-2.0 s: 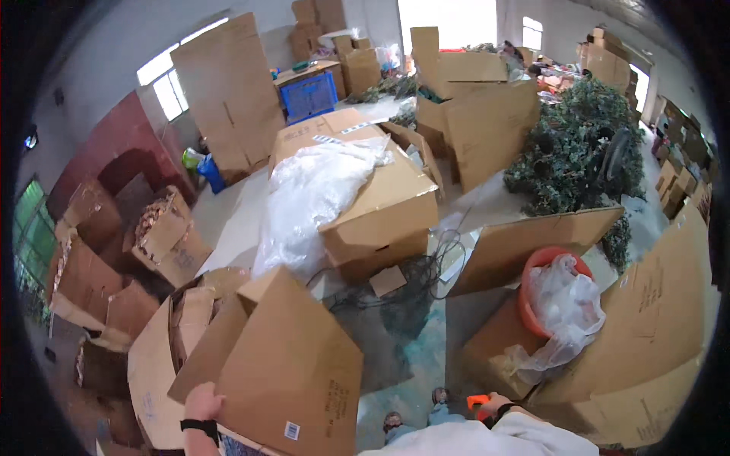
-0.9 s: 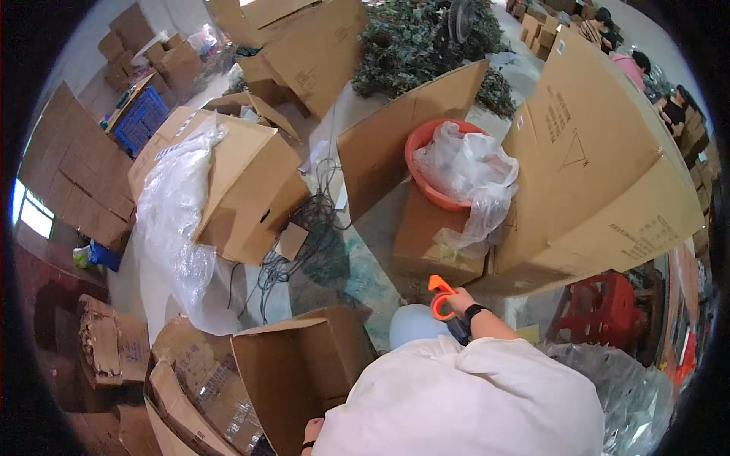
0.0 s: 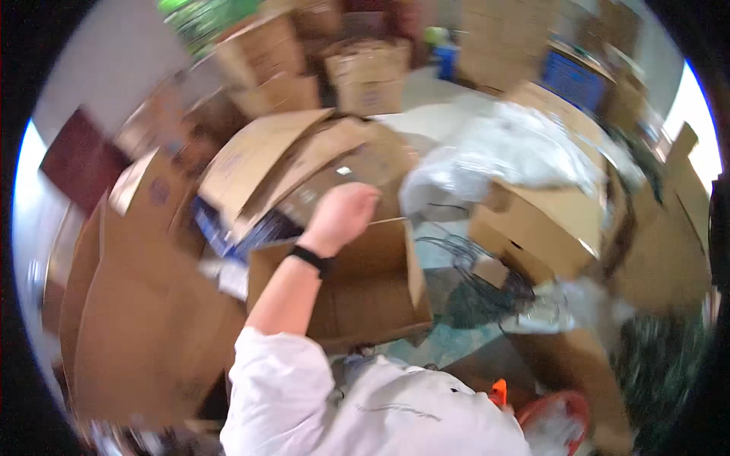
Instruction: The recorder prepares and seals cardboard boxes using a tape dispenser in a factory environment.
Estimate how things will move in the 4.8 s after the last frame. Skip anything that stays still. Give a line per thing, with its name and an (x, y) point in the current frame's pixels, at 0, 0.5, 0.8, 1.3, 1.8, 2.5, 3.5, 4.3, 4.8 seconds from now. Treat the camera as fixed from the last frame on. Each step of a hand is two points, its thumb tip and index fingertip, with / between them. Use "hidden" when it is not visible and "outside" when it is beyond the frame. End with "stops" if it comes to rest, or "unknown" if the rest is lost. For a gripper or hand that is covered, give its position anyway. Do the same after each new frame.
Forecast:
orange tape dispenser: (498, 394) (496, 365) (493, 347) (466, 342) (493, 360) (563, 358) (551, 358) (462, 343) (483, 379)
cardboard carton with nicked flap: (570, 376) (570, 376) (570, 376) (570, 376) (570, 376) (570, 376) (602, 385) (536, 351) (505, 357)
left hand: (370, 203)/(371, 199) (319, 421)/(319, 422) (296, 435)/(295, 432) outside (318, 428)/(314, 420) (321, 378)/(318, 381) (332, 346)/(330, 348) (362, 355)/(358, 351) (327, 339)/(327, 337)
right hand: (497, 405)/(499, 404) (508, 362)/(511, 361) (493, 358)/(497, 354) (476, 357)/(477, 355) (487, 372)/(488, 369) (567, 369)/(572, 363) (561, 365)/(567, 364) (479, 342)/(483, 334) (495, 378)/(502, 373)

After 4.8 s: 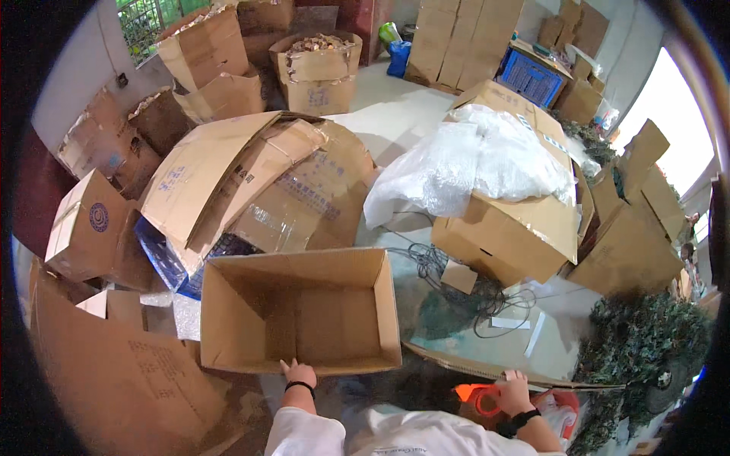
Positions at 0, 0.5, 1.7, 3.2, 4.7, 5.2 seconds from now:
orange tape dispenser: (479, 397) (475, 390) (453, 388) (385, 357) (456, 357) (461, 356)
open cardboard box with barcode label: (300, 311) (299, 301) (194, 99) (185, 150) (201, 153) (158, 171)
cardboard carton with nicked flap: (502, 377) (515, 390) (545, 418) (449, 393) (468, 376) (438, 362)
left hand: (306, 376)/(305, 373) (313, 324)/(300, 316) (115, 80)/(105, 88) (292, 324)/(294, 295) (194, 240)/(180, 223) (133, 244)/(123, 248)
right hand: (491, 395)/(497, 389) (487, 390)/(495, 384) (467, 392)/(474, 390) (400, 360)/(408, 353) (469, 361)/(476, 357) (471, 363)/(480, 362)

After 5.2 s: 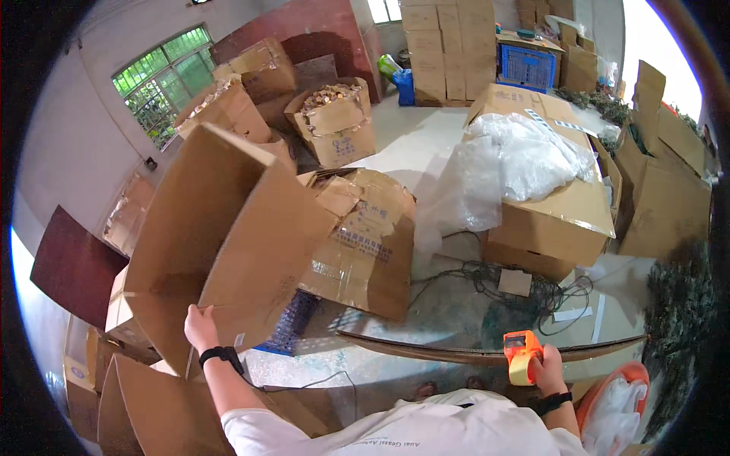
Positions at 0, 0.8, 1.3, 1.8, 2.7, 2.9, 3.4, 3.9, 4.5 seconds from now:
orange tape dispenser: (522, 356) (527, 343) (525, 331) (526, 307) (539, 312) (537, 316) (544, 286) (510, 290) (507, 294)
open cardboard box with barcode label: (222, 245) (198, 280) stops
cardboard carton with nicked flap: (485, 355) (487, 343) (482, 342) (498, 339) (454, 329) (448, 329) (452, 326) (431, 334) (429, 336)
left hand: (208, 309)/(199, 313) (373, 342)/(375, 325) (446, 351)/(453, 331) (474, 362)/(472, 361) (347, 379)/(332, 375) (361, 363)/(346, 363) (344, 395)/(335, 388) (337, 409)/(322, 392) (338, 393)/(334, 389)
right hand: (533, 360)/(541, 357) (539, 341)/(542, 339) (534, 336)/(533, 332) (530, 310)/(527, 313) (550, 302)/(553, 296) (553, 310)/(556, 304) (559, 283)/(564, 281) (526, 285)/(531, 284) (517, 293)/(523, 291)

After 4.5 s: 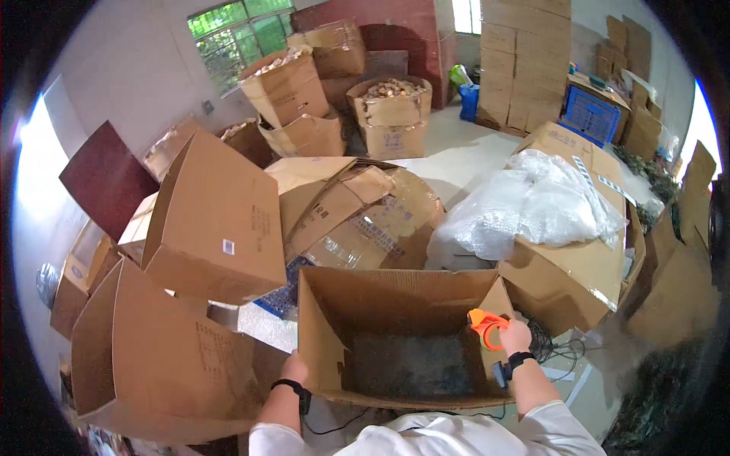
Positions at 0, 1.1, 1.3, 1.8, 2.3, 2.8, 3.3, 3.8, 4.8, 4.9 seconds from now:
orange tape dispenser: (488, 327) (424, 356) (433, 354) (475, 353) (496, 373) (461, 386) (429, 285) (449, 336) (410, 350) (394, 339)
cardboard carton with nicked flap: (401, 339) (397, 355) (395, 356) (406, 342) (408, 325) (408, 338) (385, 334) (398, 353) (387, 340) (385, 338)
left hand: (303, 360)/(301, 356) (352, 396)/(348, 382) (345, 403)/(343, 387) (368, 420)/(367, 401) (383, 387)/(375, 384) (391, 368)/(369, 352) (358, 386)/(327, 372) (362, 388)/(334, 371) (342, 342)/(331, 343) (343, 339)/(334, 339)
right hand: (499, 330)/(506, 329) (444, 355)/(446, 357) (443, 356)/(450, 359) (484, 357)/(490, 361) (513, 374)/(515, 360) (478, 379)/(475, 365) (443, 277)/(436, 270) (460, 331)/(456, 327) (425, 351)/(420, 334) (410, 344)/(405, 324)

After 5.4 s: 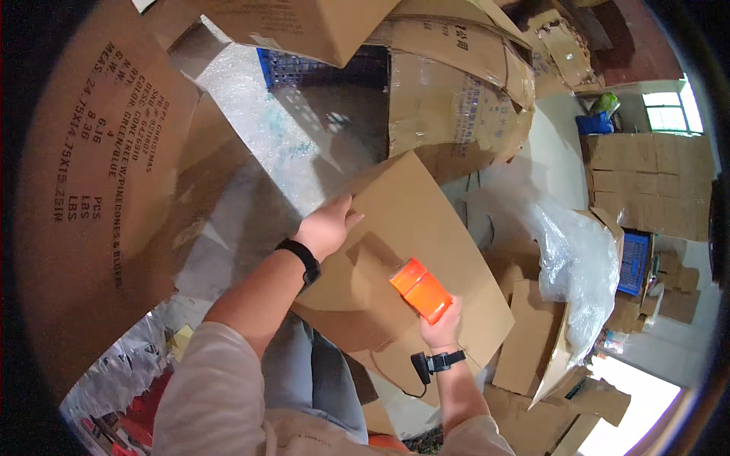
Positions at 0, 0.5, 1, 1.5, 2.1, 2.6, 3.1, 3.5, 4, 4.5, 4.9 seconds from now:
orange tape dispenser: (421, 291) (432, 295) (442, 299) (507, 361) (509, 365) (492, 336) (398, 299) (402, 298) (404, 300) (404, 300) (404, 292)
cardboard carton with nicked flap: (405, 274) (387, 266) (400, 261) (399, 274) (406, 277) (414, 274) (406, 259) (400, 252) stops
left hand: (354, 215)/(345, 202) (303, 241)/(294, 223) (356, 224)/(345, 196) (353, 228)/(346, 205) (357, 250)/(342, 196) (351, 257)/(338, 203) (356, 239)/(356, 206) (379, 255)/(375, 232) (385, 265)/(389, 275) (317, 198)/(318, 207) (317, 204)/(317, 190)
right hand: (424, 309)/(444, 297) (429, 309)/(445, 300) (440, 314)/(461, 299) (498, 369)/(498, 361) (496, 368)/(492, 360) (492, 342)/(500, 331) (404, 307)/(425, 299) (404, 308)/(424, 297) (400, 309)/(419, 302) (413, 313)/(431, 306) (409, 309)/(428, 301)

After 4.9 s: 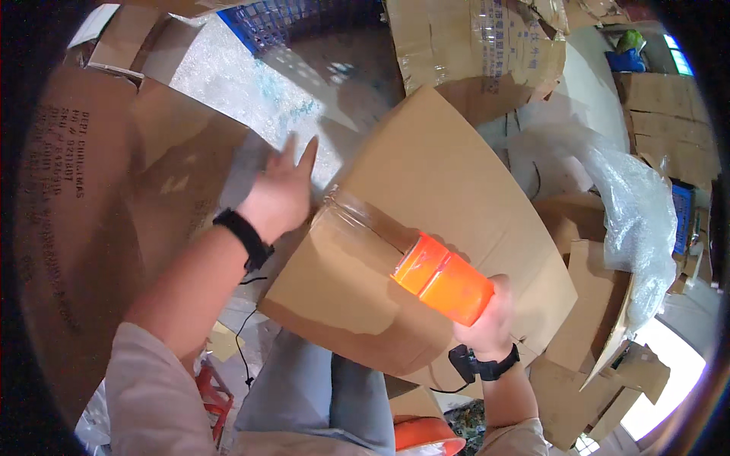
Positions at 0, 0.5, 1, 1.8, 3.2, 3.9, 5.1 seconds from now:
orange tape dispenser: (443, 279) (434, 271) (492, 329) (539, 368) (536, 353) (541, 350) (538, 372)
cardboard carton with nicked flap: (424, 239) (471, 252) (491, 282) (428, 281) (446, 281) (500, 302) (465, 291)
left hand: (311, 174)/(309, 156) (356, 171)/(338, 177) (333, 160)/(311, 168) (271, 129)/(265, 135) (310, 170)/(303, 136) (505, 368)/(527, 342) (322, 187)/(284, 144)
right hand: (450, 302)/(475, 290) (452, 295)/(478, 277) (508, 341)/(526, 329) (547, 373)/(556, 369) (541, 363)/(547, 352) (548, 354)/(552, 349) (535, 388)/(546, 388)

